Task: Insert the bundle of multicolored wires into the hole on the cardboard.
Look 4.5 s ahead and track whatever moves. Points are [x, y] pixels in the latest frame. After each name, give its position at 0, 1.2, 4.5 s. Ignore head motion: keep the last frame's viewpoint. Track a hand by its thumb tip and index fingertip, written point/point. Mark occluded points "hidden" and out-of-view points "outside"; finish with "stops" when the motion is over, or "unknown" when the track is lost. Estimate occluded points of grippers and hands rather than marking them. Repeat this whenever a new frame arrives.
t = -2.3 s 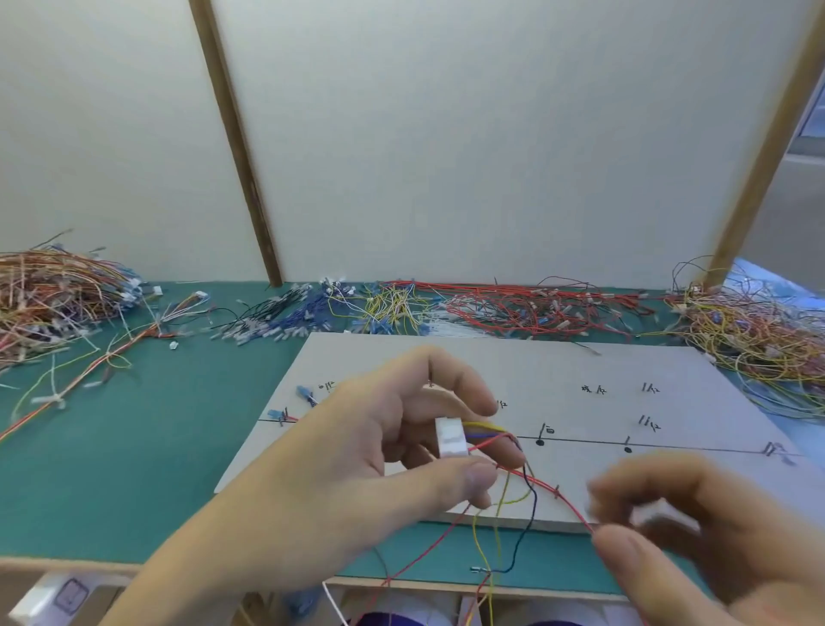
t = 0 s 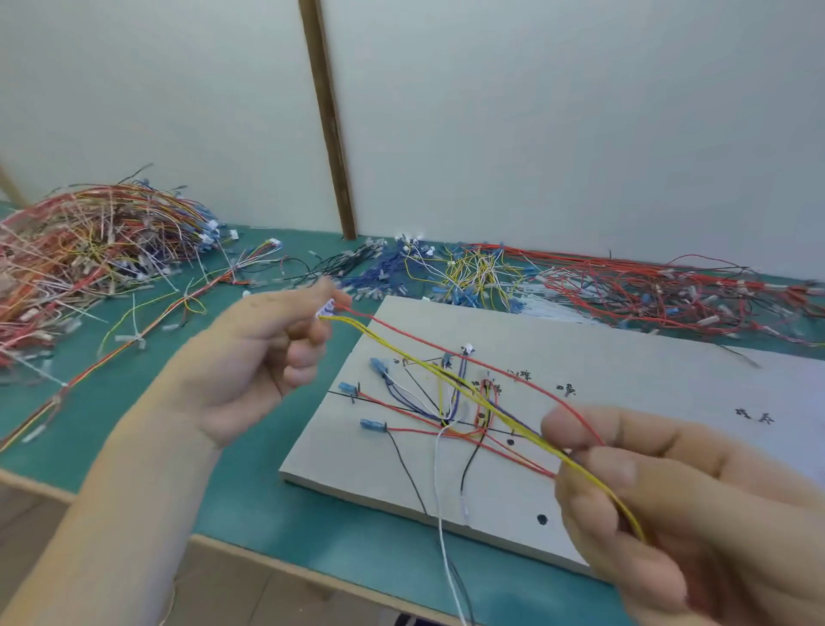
multicolored wire bundle with white connector: [477, 398] [469, 442] hidden
left hand: [326, 293]/[344, 309] [347, 384]/[355, 390] unknown

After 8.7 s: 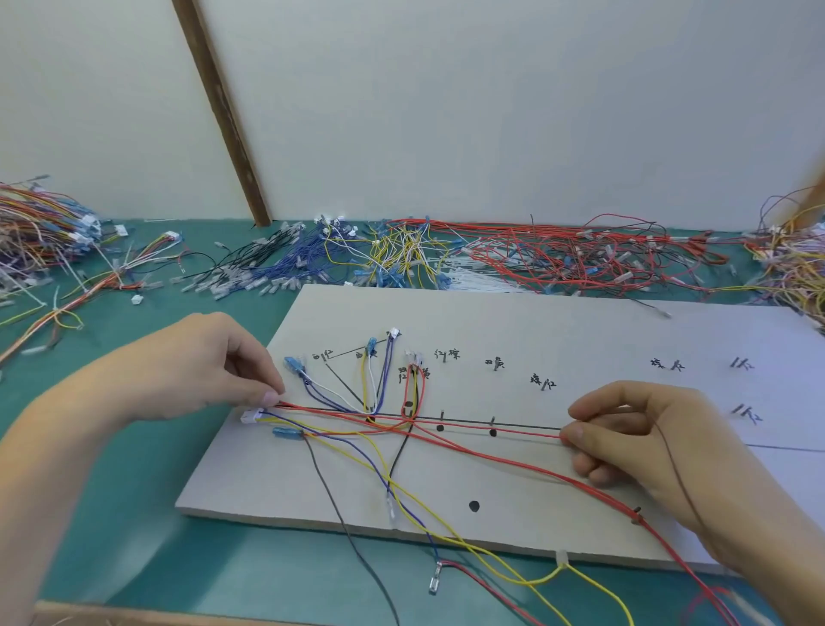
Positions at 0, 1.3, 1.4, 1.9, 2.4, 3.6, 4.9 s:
multicolored wire bundle with white connector: [406, 478] [402, 490] [400, 487] [398, 484] [398, 487] [406, 490] [409, 497]
left hand: [284, 397]/[289, 389] [500, 423]/[519, 426] [500, 422]/[520, 425] [501, 422]/[522, 425] [501, 422]/[519, 421] [506, 424]/[510, 398] [458, 364]/[473, 337]
right hand: [566, 433]/[567, 418] [559, 407]/[570, 407] [553, 403]/[567, 403] [555, 376]/[547, 383] [542, 361]/[539, 376] [530, 471]/[517, 458] [461, 397]/[457, 394]

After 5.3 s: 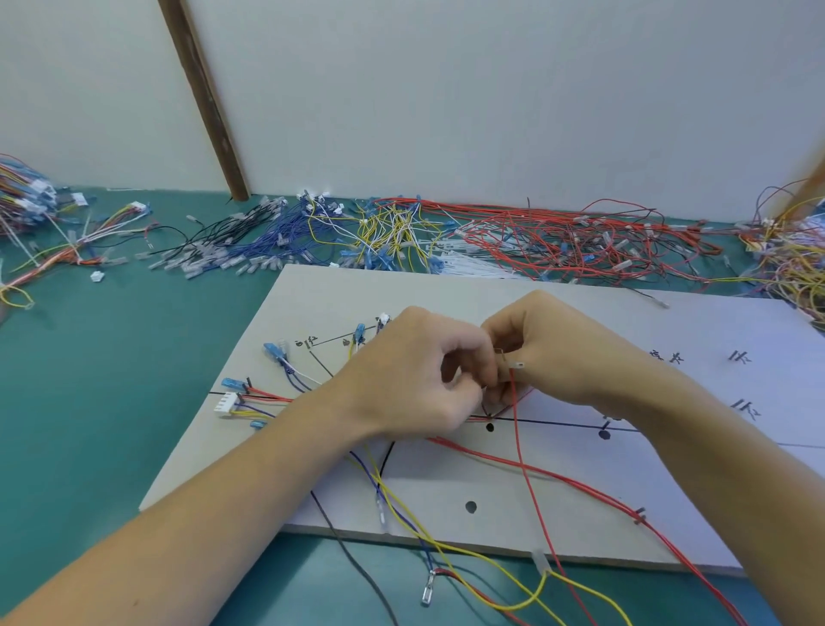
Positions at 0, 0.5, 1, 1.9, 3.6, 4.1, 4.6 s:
left hand: [464, 379]/[491, 389] [486, 404]/[493, 401] [471, 331]/[458, 322] [428, 339]/[439, 341] unknown
right hand: [489, 372]/[472, 377] [473, 342]/[474, 343] [458, 343]/[455, 345] [487, 322]/[473, 318] unknown

